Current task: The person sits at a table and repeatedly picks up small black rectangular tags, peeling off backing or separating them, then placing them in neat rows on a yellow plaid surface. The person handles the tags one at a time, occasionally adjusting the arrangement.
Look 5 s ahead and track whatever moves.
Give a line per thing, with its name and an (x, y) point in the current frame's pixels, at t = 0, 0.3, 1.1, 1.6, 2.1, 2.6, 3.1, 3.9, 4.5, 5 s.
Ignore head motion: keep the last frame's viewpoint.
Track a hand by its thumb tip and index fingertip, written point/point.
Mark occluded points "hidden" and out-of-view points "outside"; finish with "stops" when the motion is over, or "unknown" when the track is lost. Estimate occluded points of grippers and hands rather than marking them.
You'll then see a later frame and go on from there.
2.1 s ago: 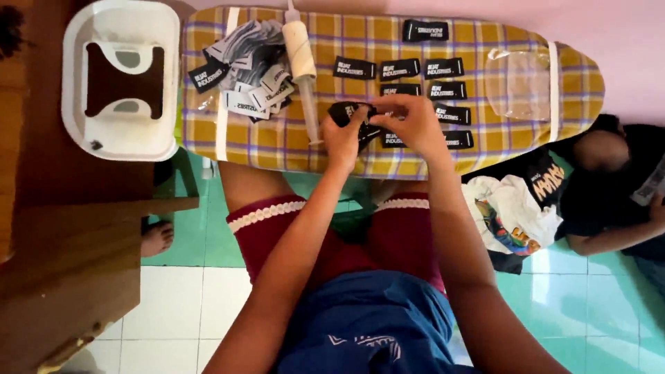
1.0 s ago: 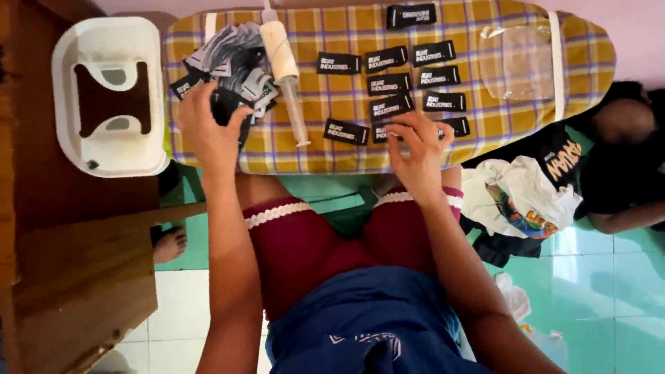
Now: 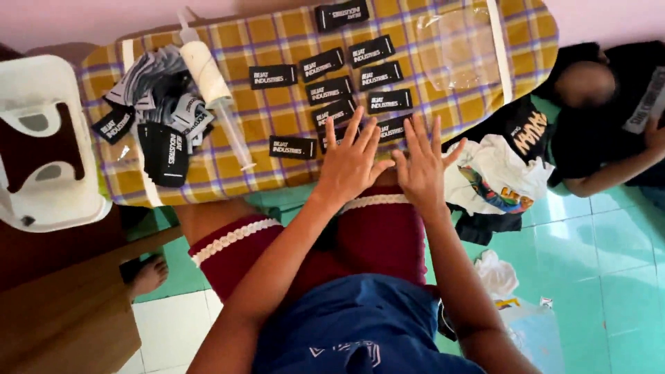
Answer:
black tag with white lettering: (292, 148) (292, 148) (292, 148) (289, 147) (272, 106) (256, 83) (314, 59) (313, 71) (321, 86) (322, 123)
left hand: (399, 164)/(378, 129) (399, 134)/(378, 102) (386, 123)/(374, 80) (325, 212)/(315, 221) (311, 192)/(303, 176) (313, 192)/(308, 174) (315, 194)/(309, 170) (315, 194)/(309, 175) (319, 193)/(314, 179) (325, 194)/(314, 180)
right hand: (393, 149)/(405, 120) (389, 126)/(388, 98) (393, 94)/(392, 80) (290, 169)/(285, 138) (273, 118)/(259, 92) (254, 99)/(242, 73) (309, 76)/(295, 46) (309, 60)/(301, 65) (316, 88)/(311, 83) (328, 123)/(300, 99)

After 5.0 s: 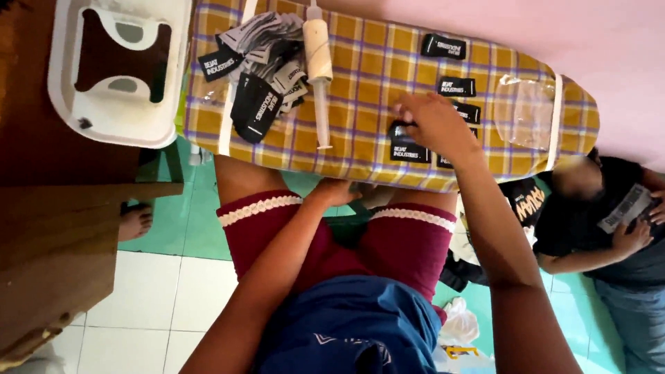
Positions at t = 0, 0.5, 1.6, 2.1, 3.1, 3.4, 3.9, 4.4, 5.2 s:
black tag with white lettering: (403, 132) (401, 154) (457, 138) (462, 123) (454, 120) (421, 138) (402, 119) (405, 111) (403, 109)
left hand: (364, 197)/(354, 181) (367, 198)/(356, 187) (367, 201)/(356, 192) (363, 199)/(356, 187) (396, 212)/(388, 214) (431, 174)/(424, 104) (417, 97)/(408, 91) (400, 99)/(412, 110) (409, 98)/(411, 107)
right hand: (411, 133)/(395, 104) (410, 157)/(403, 148) (460, 140)/(459, 132) (463, 123)/(457, 93) (456, 121)/(451, 105) (417, 135)/(432, 118) (400, 116)/(431, 76) (404, 114)/(427, 80) (389, 136)/(404, 124)

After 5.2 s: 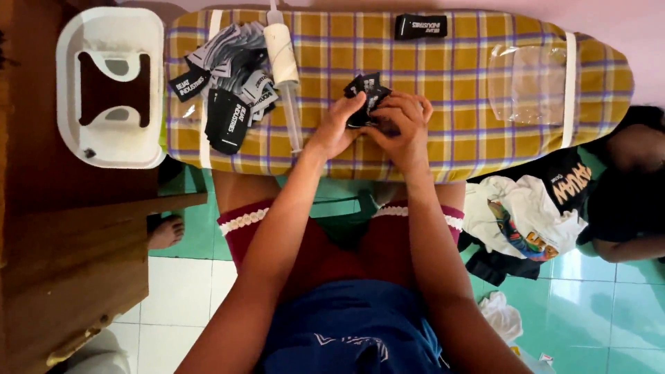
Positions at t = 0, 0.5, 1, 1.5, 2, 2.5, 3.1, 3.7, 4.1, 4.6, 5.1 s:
black tag with white lettering: (367, 99) (366, 100) (366, 100) (377, 108) (367, 100) (361, 103) (364, 107) (365, 108) stops
left hand: (370, 87)/(379, 95) (371, 81)/(378, 98) (378, 99)/(378, 101) (381, 109)/(386, 113) (371, 100)/(374, 105) (376, 101)/(370, 93) (365, 100)/(366, 105) (373, 106)/(372, 109) (376, 106)/(372, 111) (370, 97)/(369, 110) (376, 106)/(372, 111)
right hand: (359, 129)/(373, 115) (349, 134)/(369, 114) (383, 109)/(391, 89) (390, 105)/(400, 93) (394, 91)/(401, 89) (379, 100)/(389, 97) (386, 97)/(393, 95) (381, 101)/(388, 100) (382, 100)/(389, 97) (377, 111)/(390, 102) (383, 101)/(389, 99)

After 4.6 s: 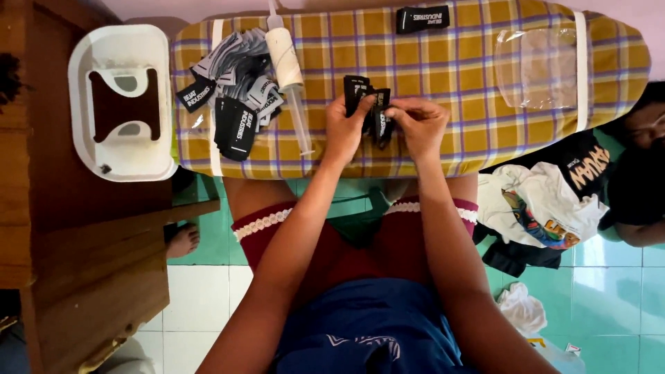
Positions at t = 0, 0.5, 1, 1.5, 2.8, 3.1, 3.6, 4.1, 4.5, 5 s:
left hand: (373, 95)/(373, 108) (380, 103)/(377, 109) (371, 95)/(368, 88) (383, 100)/(380, 96) (373, 102)/(377, 112) (373, 103)/(374, 115) (367, 98)/(373, 109) (376, 109)/(378, 119) (365, 95)/(371, 113) (371, 97)/(377, 108)
right hand: (381, 108)/(394, 99) (386, 97)/(393, 96) (399, 99)/(417, 83) (385, 100)/(392, 96) (386, 95)/(392, 94) (389, 92)/(392, 90) (386, 100)/(402, 90) (391, 98)/(399, 97) (392, 99)/(404, 98) (378, 104)/(392, 96)

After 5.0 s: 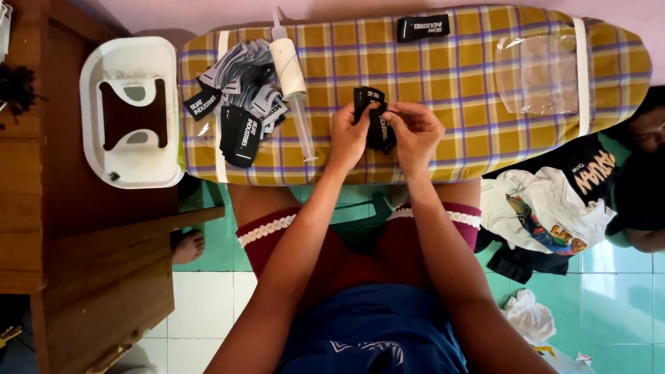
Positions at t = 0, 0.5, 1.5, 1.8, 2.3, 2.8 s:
black tag with white lettering: (375, 118) (378, 119) (388, 116) (384, 119) (390, 115) (391, 132)
left hand: (373, 104)/(380, 115) (382, 110)/(382, 119) (381, 108)/(377, 130) (366, 106)/(378, 125) (399, 121)/(404, 104) (379, 134)/(385, 106)
right hand: (381, 111)/(395, 103) (389, 106)/(400, 103) (408, 100)/(420, 101) (392, 108)/(409, 101) (399, 102)/(413, 103) (394, 130)/(390, 118)

